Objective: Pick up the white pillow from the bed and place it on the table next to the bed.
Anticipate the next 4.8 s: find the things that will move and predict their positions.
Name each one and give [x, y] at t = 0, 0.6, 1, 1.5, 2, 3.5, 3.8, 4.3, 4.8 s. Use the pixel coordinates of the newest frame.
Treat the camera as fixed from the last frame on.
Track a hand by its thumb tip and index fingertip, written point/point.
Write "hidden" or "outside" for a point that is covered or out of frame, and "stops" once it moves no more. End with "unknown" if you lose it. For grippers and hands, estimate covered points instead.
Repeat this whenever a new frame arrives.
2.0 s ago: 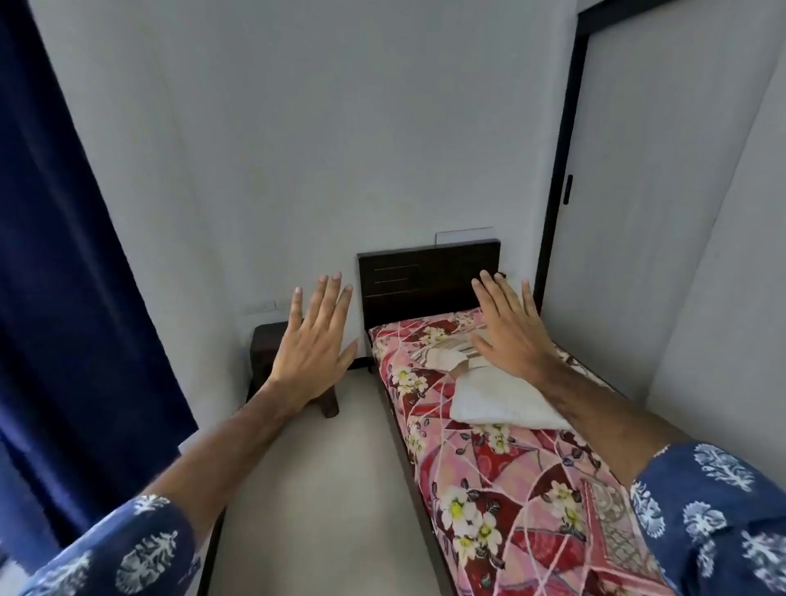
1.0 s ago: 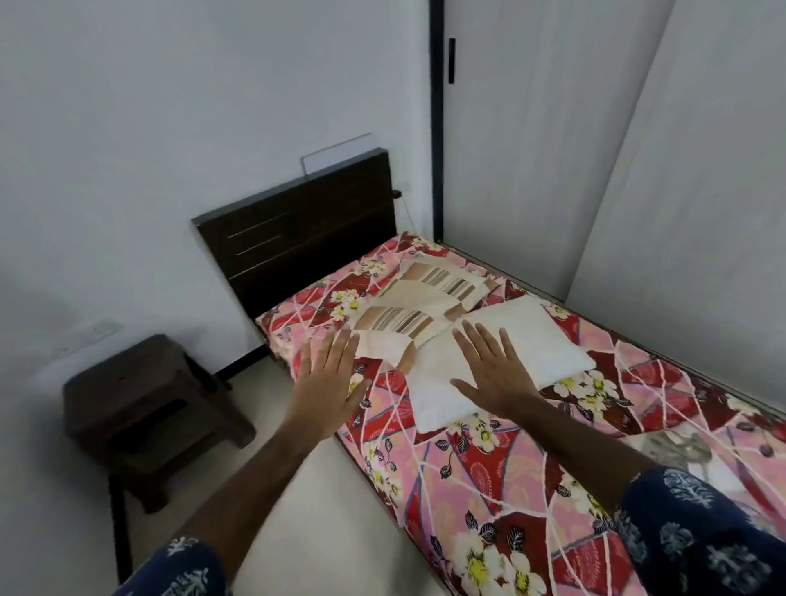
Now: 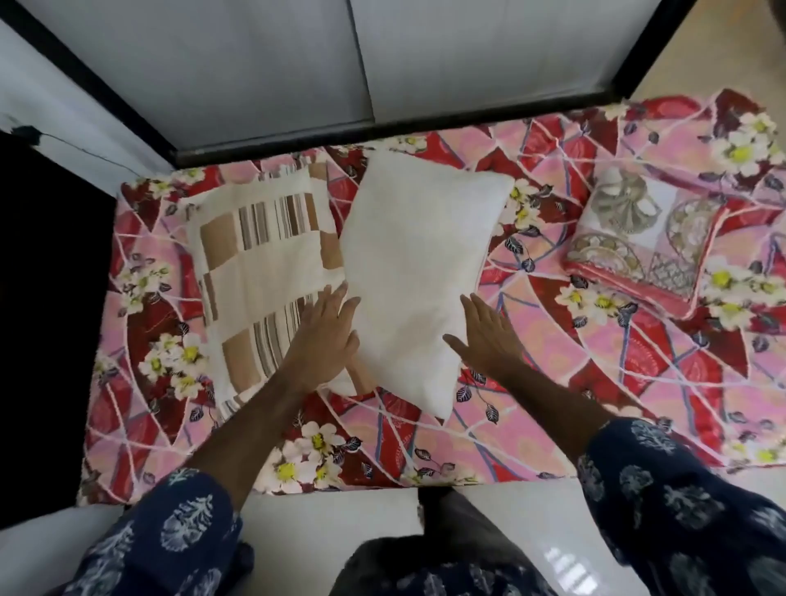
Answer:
white pillow: [415, 270] [410, 264] [435, 296] [448, 317] [499, 445] hidden hidden hidden hidden
left hand: [353, 330]/[354, 297] [366, 297]/[366, 265] [377, 304]/[369, 275] [414, 302]/[390, 304] [464, 388]/[457, 357] unknown
right hand: [445, 334]/[467, 298] [432, 292]/[447, 302] [475, 327]/[478, 329] [492, 316]/[500, 327] [594, 488]/[594, 492] unknown

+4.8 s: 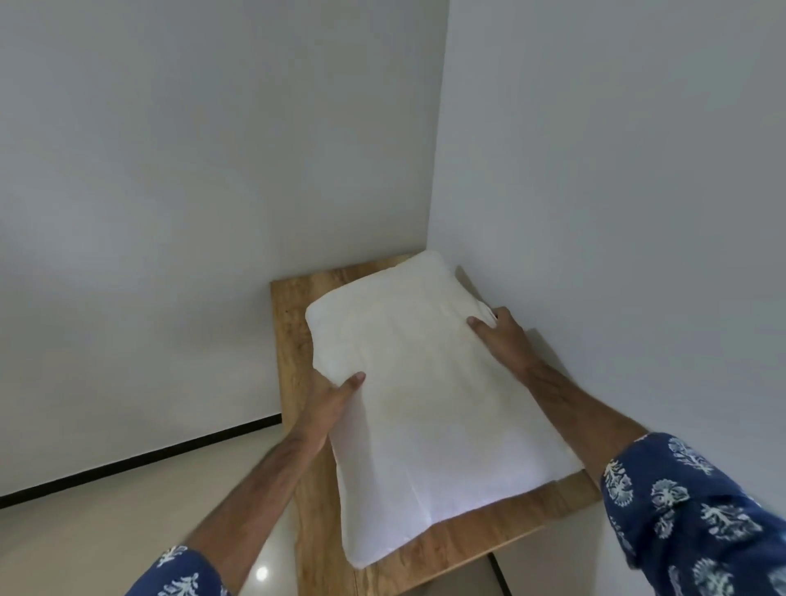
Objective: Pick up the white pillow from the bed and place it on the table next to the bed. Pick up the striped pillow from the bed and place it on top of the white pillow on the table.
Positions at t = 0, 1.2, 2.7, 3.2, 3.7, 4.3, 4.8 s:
white pillow: [424, 399] [405, 369] stops
left hand: [369, 372]/[344, 357] outside unknown
right hand: [469, 320]/[485, 318] outside unknown

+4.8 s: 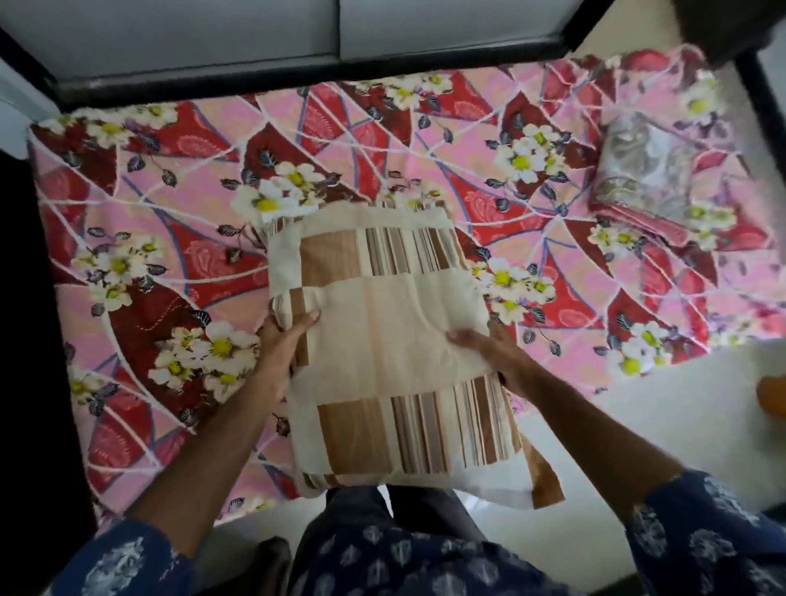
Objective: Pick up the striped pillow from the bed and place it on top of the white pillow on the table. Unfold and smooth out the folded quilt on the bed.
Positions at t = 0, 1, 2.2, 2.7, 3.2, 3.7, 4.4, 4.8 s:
striped beige and brown pillow: [387, 344] outside outside outside outside outside hidden hidden
left hand: [323, 317]/[305, 303] outside outside outside outside outside outside outside
right hand: [453, 342]/[457, 331] outside outside outside outside outside outside outside

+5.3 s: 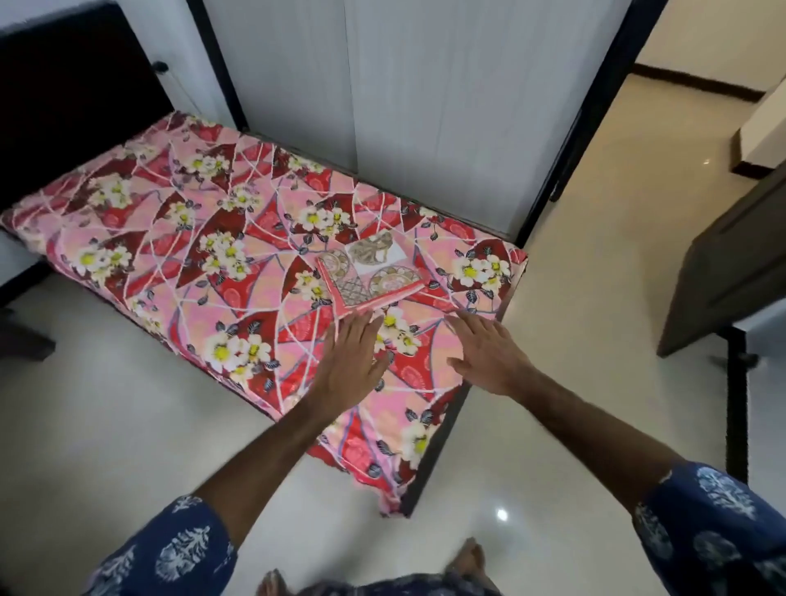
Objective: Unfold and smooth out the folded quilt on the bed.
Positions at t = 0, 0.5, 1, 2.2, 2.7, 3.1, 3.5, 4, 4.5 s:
pink patterned quilt: [371, 272] [371, 272] [371, 272] [367, 271] [385, 308] [387, 329] [384, 329] [389, 317] [415, 274]
left hand: [386, 350]/[373, 321] [450, 308]/[428, 296] [431, 269]/[415, 264] [399, 284]/[395, 298] [395, 321]/[389, 319] [390, 354]/[378, 367] [389, 373]/[395, 379] [394, 329]/[401, 331] [432, 280]/[416, 275]
right hand: [444, 360]/[447, 315] [491, 312]/[480, 280] [467, 267]/[454, 251] [396, 258]/[400, 264] [440, 322]/[441, 330] [409, 331]/[390, 323] [415, 367]/[380, 337] [412, 344]/[388, 334] [454, 246]/[456, 240]

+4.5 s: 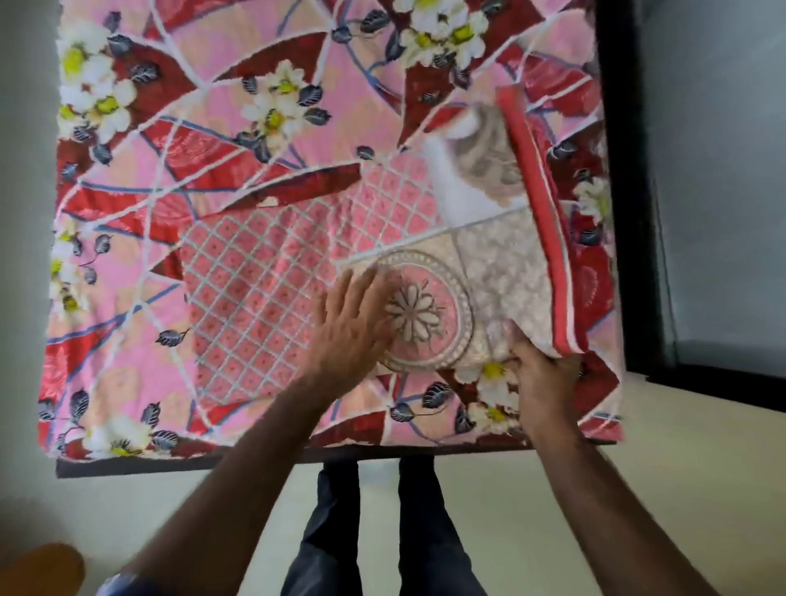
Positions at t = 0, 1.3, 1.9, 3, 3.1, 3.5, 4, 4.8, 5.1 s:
pink patterned quilt: [387, 276] [368, 289] [362, 290] [365, 329] [366, 342] [379, 337] [374, 325] [380, 341] [364, 362]
left hand: [387, 321]/[384, 281] [297, 269]/[275, 199] [260, 273]/[246, 235] [311, 488]/[317, 488] [310, 519]/[327, 497] [295, 503]/[312, 502] [260, 354]/[207, 323] [226, 383]/[221, 367] [243, 404]/[235, 393]
right hand: [499, 321]/[520, 316] [405, 245]/[421, 174] [448, 252]/[437, 232] [473, 369]/[472, 358] [485, 432]/[481, 418] [438, 516]/[424, 547] [498, 335]/[537, 315] [237, 319]/[161, 323] [265, 328]/[265, 326]

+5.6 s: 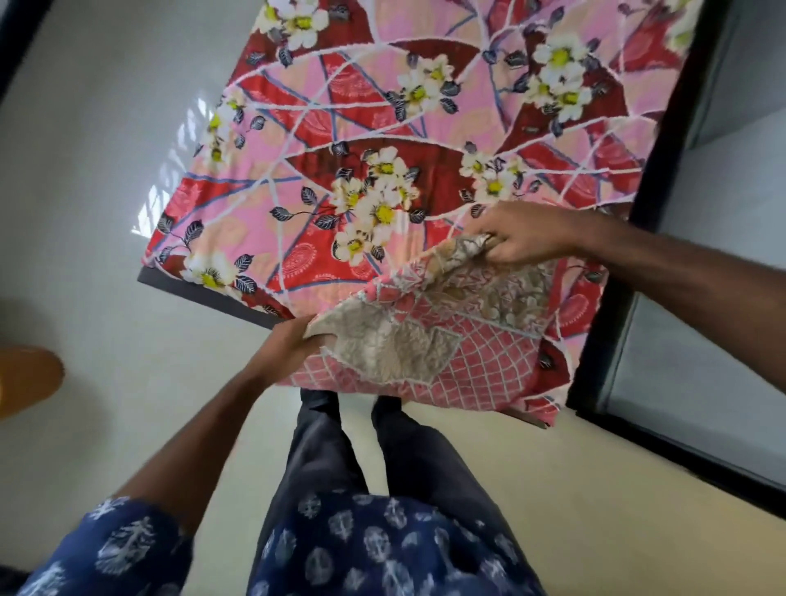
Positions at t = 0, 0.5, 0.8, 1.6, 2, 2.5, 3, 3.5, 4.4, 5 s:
pink patterned quilt: [448, 320] [636, 271] [638, 300] [529, 245] [495, 244] [503, 245] [515, 246] [506, 244] [510, 242] [520, 230]
left hand: [331, 339]/[329, 334] [438, 199]/[381, 205] [340, 241]/[342, 206] [487, 176]/[506, 144] [441, 292]/[460, 242] [449, 294]/[478, 244] [500, 271]/[502, 241] [530, 231]/[536, 224] [549, 254]/[553, 243] [555, 222]/[540, 200]
right hand: [474, 262]/[465, 267] outside/[748, 182] outside [629, 227]/[638, 195] [572, 275]/[618, 262] [605, 284]/[625, 277] [582, 263]/[603, 240] [541, 262]/[535, 252] [664, 176]/[652, 166] [544, 67]/[522, 71]

